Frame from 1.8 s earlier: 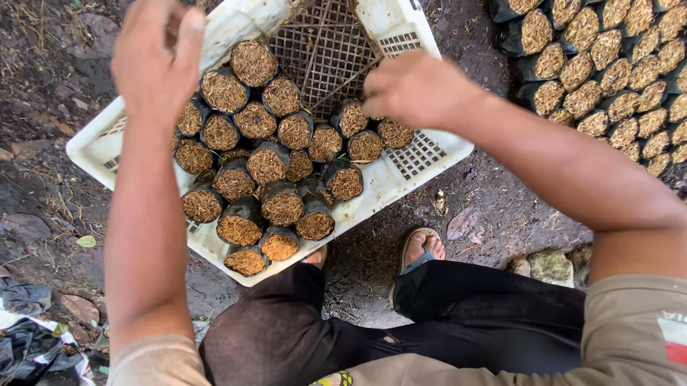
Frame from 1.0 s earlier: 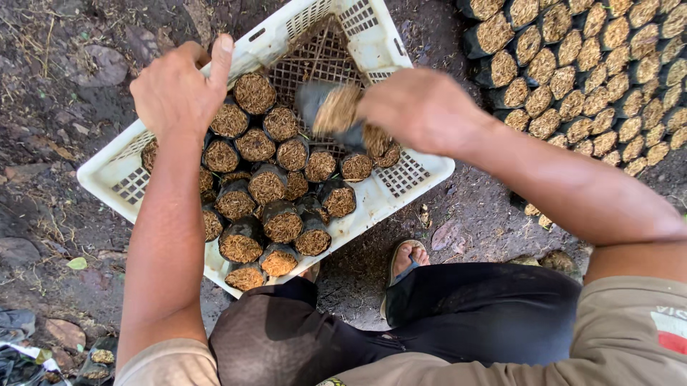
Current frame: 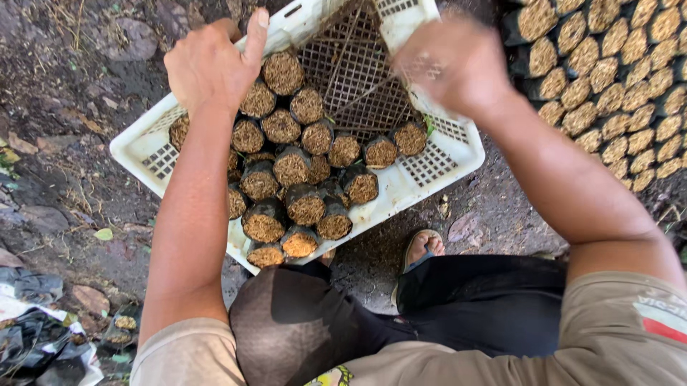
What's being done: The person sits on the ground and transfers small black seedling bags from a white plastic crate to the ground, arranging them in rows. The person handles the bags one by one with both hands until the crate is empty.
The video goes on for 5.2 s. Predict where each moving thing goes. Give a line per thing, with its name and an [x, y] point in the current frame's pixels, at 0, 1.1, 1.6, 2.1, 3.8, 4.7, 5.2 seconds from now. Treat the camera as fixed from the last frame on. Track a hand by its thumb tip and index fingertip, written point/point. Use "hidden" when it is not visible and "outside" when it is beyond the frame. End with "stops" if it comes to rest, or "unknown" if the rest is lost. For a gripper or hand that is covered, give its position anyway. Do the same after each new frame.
black seedling bag: [257, 100] [257, 100] [257, 100] [257, 100] [257, 100] outside hidden
black seedling bag: [281, 125] [281, 125] [281, 125] [281, 125] [281, 125] [395, 36] hidden

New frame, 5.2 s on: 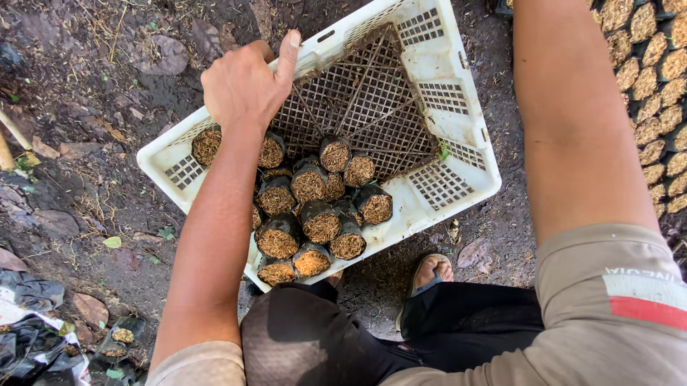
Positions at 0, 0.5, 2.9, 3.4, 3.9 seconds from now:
white plastic crate: [327, 142] [327, 136] [320, 105] stops
black seedling bag: [374, 206] [374, 206] [398, 166] hidden hidden
black seedling bag: [275, 198] [275, 198] hidden [275, 169] [361, 145]
left hand: [293, 35]/[267, 62] [294, 29]/[265, 56] [328, 198]/[301, 180] [314, 189]/[294, 187] [372, 147]/[337, 149]

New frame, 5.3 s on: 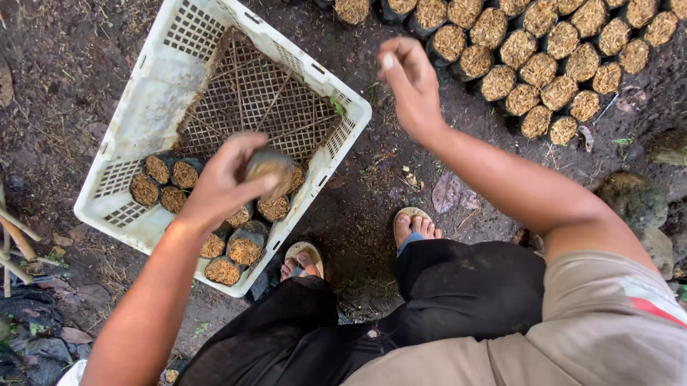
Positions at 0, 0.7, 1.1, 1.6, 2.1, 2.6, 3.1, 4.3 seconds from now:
black seedling bag: [268, 172] [386, 29] hidden hidden hidden hidden hidden hidden
black seedling bag: hidden hidden hidden [199, 184] [214, 177] [348, 90] [402, 49] [408, 50]
black seedling bag: [292, 178] [292, 178] [292, 178] [276, 176] [280, 173] [430, 85] [420, 80] [426, 76]
left hand: [275, 182]/[265, 141] [257, 171]/[250, 133] [231, 200]/[227, 190] [187, 182]/[181, 168] [202, 173]/[191, 176] [329, 87]/[313, 95] [393, 48]/[387, 53] [195, 203]/[190, 189]
right hand: [382, 61]/[380, 52] [394, 26]/[397, 29] [377, 40]/[381, 39] [267, 158]/[281, 154] [272, 166]/[280, 159] [453, 88]/[458, 94] [427, 94]/[429, 99] unknown

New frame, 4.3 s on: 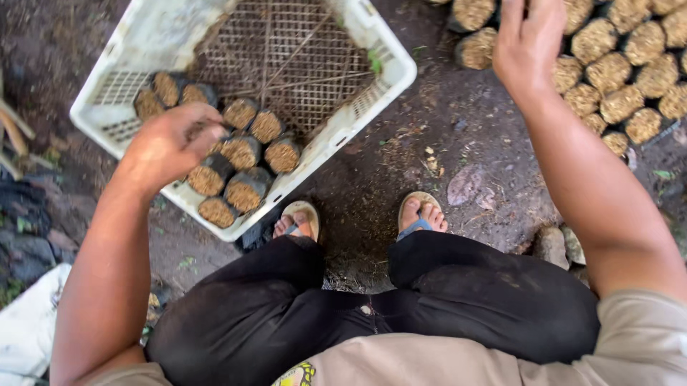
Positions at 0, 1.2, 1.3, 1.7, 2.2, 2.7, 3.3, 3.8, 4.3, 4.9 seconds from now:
black seedling bag: [282, 155] [404, 52] [491, 59] [539, 126] [529, 113] [551, 89] stops
black seedling bag: [207, 177] [206, 167] [206, 151] [483, 127] [518, 84] [538, 63] stops
black seedling bag: [245, 193] [245, 193] [245, 193] [245, 193] [245, 193] [251, 184] [258, 172] [536, 116] [580, 123] [589, 113]
black seedling bag: hidden hidden hidden hidden [253, 159] [243, 175] [230, 193] [248, 185] [420, 169] [574, 161]
left hand: [219, 135]/[216, 120] [195, 156]/[193, 149] [198, 143]/[198, 136] [479, 111]/[454, 121] [511, 84]/[505, 94] [425, 130]/[407, 130] [229, 191]/[218, 171] [234, 177]/[216, 178] [394, 152]/[376, 149] [522, 191]/[507, 173]

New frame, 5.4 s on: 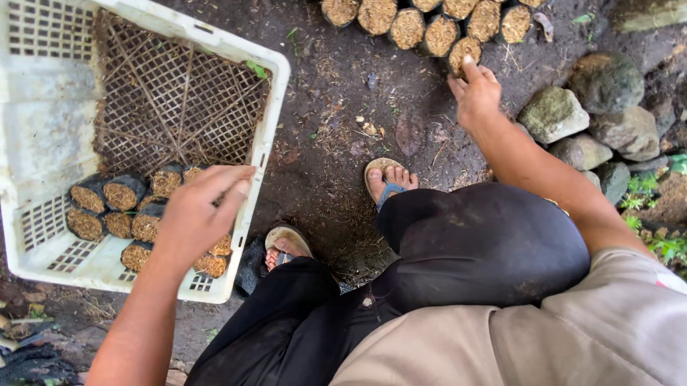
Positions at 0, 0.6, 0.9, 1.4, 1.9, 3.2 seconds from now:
black seedling bag: [464, 56] [427, 66] [395, 75] stops
black seedling bag: [198, 182] [198, 182] [190, 180] [192, 161] hidden [499, 47]
black seedling bag: [228, 192] [228, 192] [224, 189] [230, 169] hidden [474, 82]
left hand: [247, 184]/[251, 169] [149, 224]/[141, 208] [173, 218]/[163, 202] [176, 217]/[169, 203] [184, 215]/[178, 197] [170, 210]/[168, 202]
right hand: [473, 60]/[471, 65] [256, 157]/[247, 149] [214, 187]/[203, 176] [200, 149]/[215, 151] unknown

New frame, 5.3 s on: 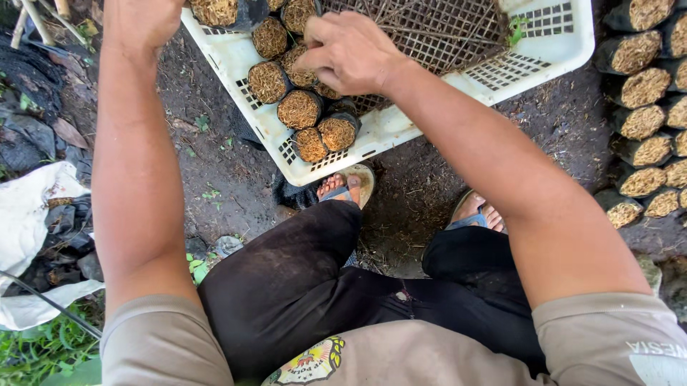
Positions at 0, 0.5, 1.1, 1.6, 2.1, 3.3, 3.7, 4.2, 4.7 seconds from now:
white plastic crate: [381, 41] [381, 41] [381, 41] [381, 41] [381, 41] [381, 41] [381, 41] [370, 34] [316, 24]
black seedling bag: hidden hidden [426, 106] [562, 151] [570, 133] hidden hidden hidden [626, 118]
black seedling bag: [302, 66] [304, 85] [677, 150] [651, 182] [668, 158] stops
black seedling bag: [331, 86] [331, 93] [640, 179] [605, 203] [589, 197] hidden hidden hidden [634, 178]
black seedling bag: hidden hidden hidden [271, 5] [271, 5] [271, 5] [271, 5] outside [472, 19]
black seedling bag: [342, 44] [342, 44] [342, 44] [342, 44] [342, 44] [342, 44] [315, 30] [361, 20] [491, 55]
right hand: [319, 64]/[298, 70] [288, 68]/[298, 67] [662, 159]/[645, 152] [614, 193]/[615, 186] [589, 202]/[559, 198] [510, 103]/[504, 85] [306, 13]/[302, 6] outside unknown

